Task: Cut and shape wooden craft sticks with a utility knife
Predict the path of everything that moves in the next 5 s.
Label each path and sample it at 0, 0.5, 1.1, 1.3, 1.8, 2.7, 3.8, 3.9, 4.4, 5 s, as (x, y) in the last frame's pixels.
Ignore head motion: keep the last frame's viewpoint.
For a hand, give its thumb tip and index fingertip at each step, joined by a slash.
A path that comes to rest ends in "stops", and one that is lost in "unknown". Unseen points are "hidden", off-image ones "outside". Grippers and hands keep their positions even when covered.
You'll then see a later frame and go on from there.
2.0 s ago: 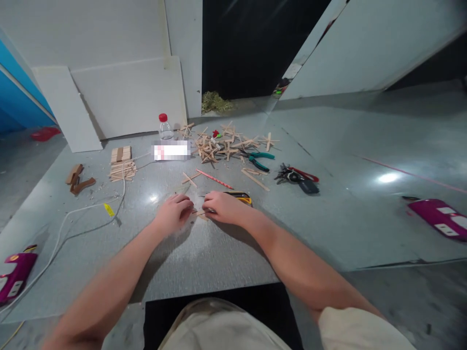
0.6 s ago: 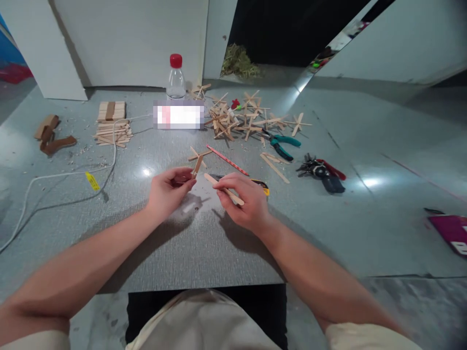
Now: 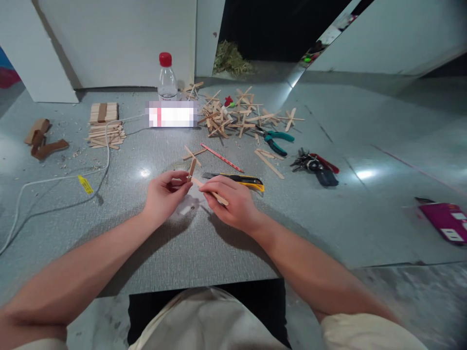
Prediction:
notched wooden craft stick: (192, 170) (193, 172) (196, 176) (195, 177) (197, 182) (197, 189) (197, 188) (194, 190) (178, 176) (184, 176)
flat wooden craft stick: (210, 192) (212, 192) (218, 191) (217, 188) (223, 187) (212, 191) (211, 191) (210, 192) (218, 179) (196, 199)
left hand: (193, 186)/(189, 178) (194, 187)/(195, 180) (198, 195)/(198, 184) (199, 195)/(198, 182) (199, 194)/(199, 182) (201, 197)/(195, 190) (201, 195)/(197, 186) (201, 194)/(199, 185) (187, 180)/(183, 178) (186, 183)/(178, 166)
right hand: (206, 194)/(198, 195) (205, 192)/(193, 190) (209, 190)/(199, 193) (208, 190)/(198, 192) (208, 188)/(202, 185) (205, 192)/(203, 197) (204, 194)/(200, 198) (203, 195)/(200, 198) (214, 182)/(216, 185) (204, 200)/(199, 203)

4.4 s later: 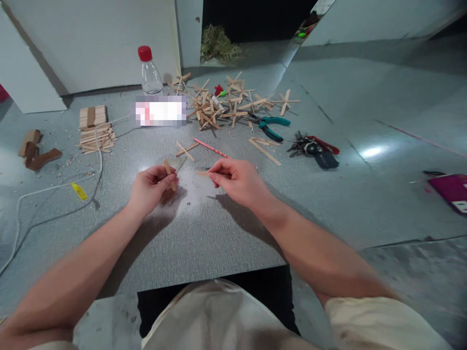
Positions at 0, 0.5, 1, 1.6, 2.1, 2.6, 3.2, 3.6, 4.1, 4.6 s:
notched wooden craft stick: (170, 175) (176, 175) (178, 180) (182, 184) (178, 194) (180, 196) (182, 199) (194, 205) (188, 196) (185, 195)
flat wooden craft stick: (209, 174) (190, 196) (186, 202) (194, 204) (194, 204) hidden hidden hidden hidden hidden
wooden craft stick cross: (186, 152) (186, 152) (186, 152) (186, 152) (183, 151) (162, 149) (164, 178) (173, 193) (181, 183) (177, 181)
left hand: (180, 178)/(176, 177) (179, 182)/(169, 165) (180, 186)/(170, 175) (181, 187)/(184, 185) (181, 152)/(175, 145) (161, 156)/(158, 143) (162, 183)/(161, 180) (174, 197)/(171, 189) (182, 195)/(173, 184) (183, 196)/(171, 188)
right hand: (207, 178)/(208, 180) (200, 196)/(195, 200) (196, 200)/(195, 205) (205, 180)/(205, 185) (193, 184)/(192, 172) (185, 200)/(181, 201) (192, 193)/(188, 199) (203, 208)/(201, 210) (193, 203)/(194, 198) (194, 203)/(194, 202)

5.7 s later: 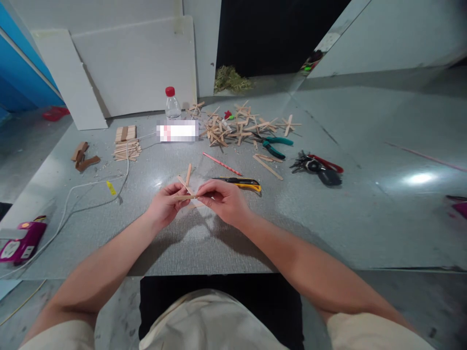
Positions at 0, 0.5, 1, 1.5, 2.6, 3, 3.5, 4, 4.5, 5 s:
notched wooden craft stick: (191, 197) (190, 200) (189, 203) (191, 209) (191, 199) (194, 189) (194, 195) (194, 187) (195, 186) (197, 190)
wooden craft stick cross: (187, 185) (185, 185) (184, 189) (186, 190) (188, 185) (193, 193) (195, 200) (195, 194) (196, 191) (197, 187)
left hand: (188, 189)/(184, 192) (188, 191)/(190, 189) (188, 196)/(191, 192) (191, 202)/(192, 199) (177, 185)/(189, 179) (192, 205)/(191, 184) (190, 198)/(193, 199) (189, 190)/(191, 192) (191, 190)/(191, 194) (194, 190)/(195, 196)
right hand: (197, 199)/(197, 199) (196, 201)/(195, 201) (196, 201)/(195, 203) (196, 203)/(194, 207) (197, 199)/(195, 200) (198, 192)/(199, 190) (194, 198)/(196, 195) (194, 191)/(196, 190) stops

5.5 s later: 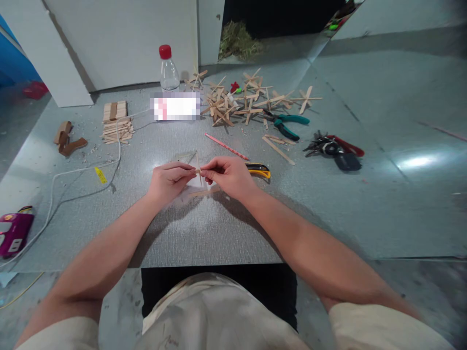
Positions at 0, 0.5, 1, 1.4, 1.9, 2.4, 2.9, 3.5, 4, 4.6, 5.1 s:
notched wooden craft stick: (198, 172) (199, 168) (199, 171) (199, 174) (199, 173) (197, 176) (199, 179) (201, 190) stops
wooden craft stick cross: (199, 174) (199, 171) (199, 172) (199, 174) (202, 172) (199, 173) (200, 175) (200, 188) stops
left hand: (195, 175)/(196, 177) (196, 169)/(197, 172) (194, 173)/(196, 176) (197, 177)/(197, 181) (195, 179)/(196, 174) (198, 181)/(199, 177) (201, 186)/(199, 175) (201, 197)/(205, 174) (200, 194)/(202, 179) (198, 194)/(201, 182) (197, 195)/(204, 183)
right hand: (195, 173)/(201, 174) (196, 166)/(203, 169) (196, 170)/(203, 173) (197, 174)/(204, 176) (201, 175)/(203, 173) (199, 179)/(202, 176) (200, 180)/(203, 177) (200, 190)/(203, 186) (206, 197)/(204, 188) (203, 191)/(200, 193) (202, 191)/(201, 195)

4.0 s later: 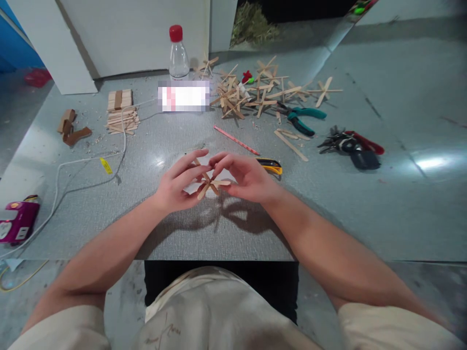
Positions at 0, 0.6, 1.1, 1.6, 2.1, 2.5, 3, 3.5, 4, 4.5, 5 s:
left hand: (209, 187)/(213, 171) (206, 188)/(212, 175) (206, 189)/(215, 175) (209, 191)/(216, 173) (210, 192)/(215, 176) (210, 191)/(215, 176) (213, 196)/(218, 172) (213, 197)/(216, 170) (213, 195)/(215, 174) (211, 193)/(214, 176) (213, 191)/(213, 174)
right hand: (216, 191)/(215, 181) (213, 185)/(210, 187) (213, 185)/(212, 188) (213, 180)/(213, 181) (213, 180)/(214, 182) (211, 177)/(216, 178) (212, 181)/(215, 182) (216, 185)/(216, 183) (218, 187)/(217, 185) (216, 188)/(216, 185) (214, 182)/(214, 179)

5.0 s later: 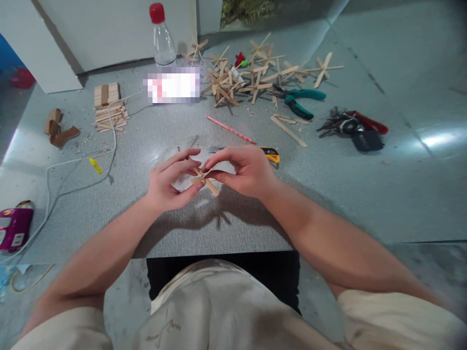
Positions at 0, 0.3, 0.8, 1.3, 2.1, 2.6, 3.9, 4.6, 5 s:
notched wooden craft stick: (204, 177) (203, 175) (203, 174) (202, 177) (200, 177) (201, 185) (202, 175) (205, 173) (202, 166)
wooden craft stick cross: (204, 180) (205, 177) (205, 178) (204, 180) (203, 180) (203, 185) (204, 178) (205, 176) (202, 166)
left hand: (205, 186)/(203, 168) (205, 185)/(204, 169) (203, 187)/(203, 167) (202, 187)/(204, 168) (204, 199)/(205, 163) (210, 203)/(203, 166) (190, 174)/(198, 165) (192, 173)/(198, 169) (186, 168)/(186, 167)
right hand: (205, 177)/(205, 173) (205, 175)/(205, 167) (211, 170)/(200, 171) (210, 172)/(204, 176) (214, 173)/(204, 173) (211, 178)/(203, 184) (211, 174)/(204, 169) (211, 170)/(206, 149) (216, 168)/(207, 157)

